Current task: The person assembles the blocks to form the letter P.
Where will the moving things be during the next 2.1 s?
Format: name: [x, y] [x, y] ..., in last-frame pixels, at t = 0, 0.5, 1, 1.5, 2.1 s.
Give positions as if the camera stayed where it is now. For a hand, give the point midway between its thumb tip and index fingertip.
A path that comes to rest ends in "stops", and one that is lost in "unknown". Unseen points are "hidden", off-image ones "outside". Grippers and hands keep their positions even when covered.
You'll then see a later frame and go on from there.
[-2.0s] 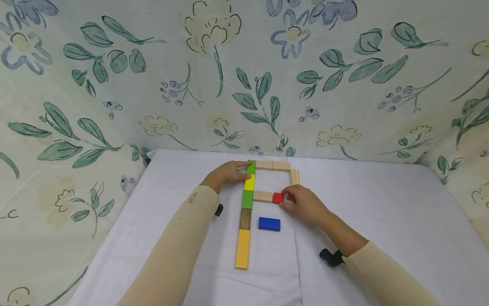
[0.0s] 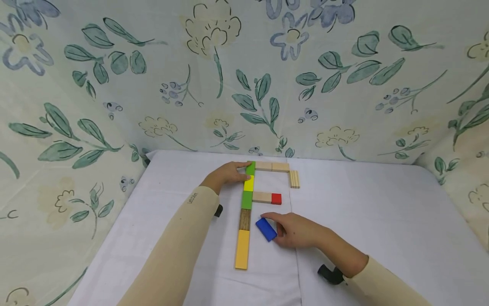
blue rectangular block: [266, 229] [273, 216] [292, 196] stops
right hand: [271, 231] [279, 220] [298, 200] stops

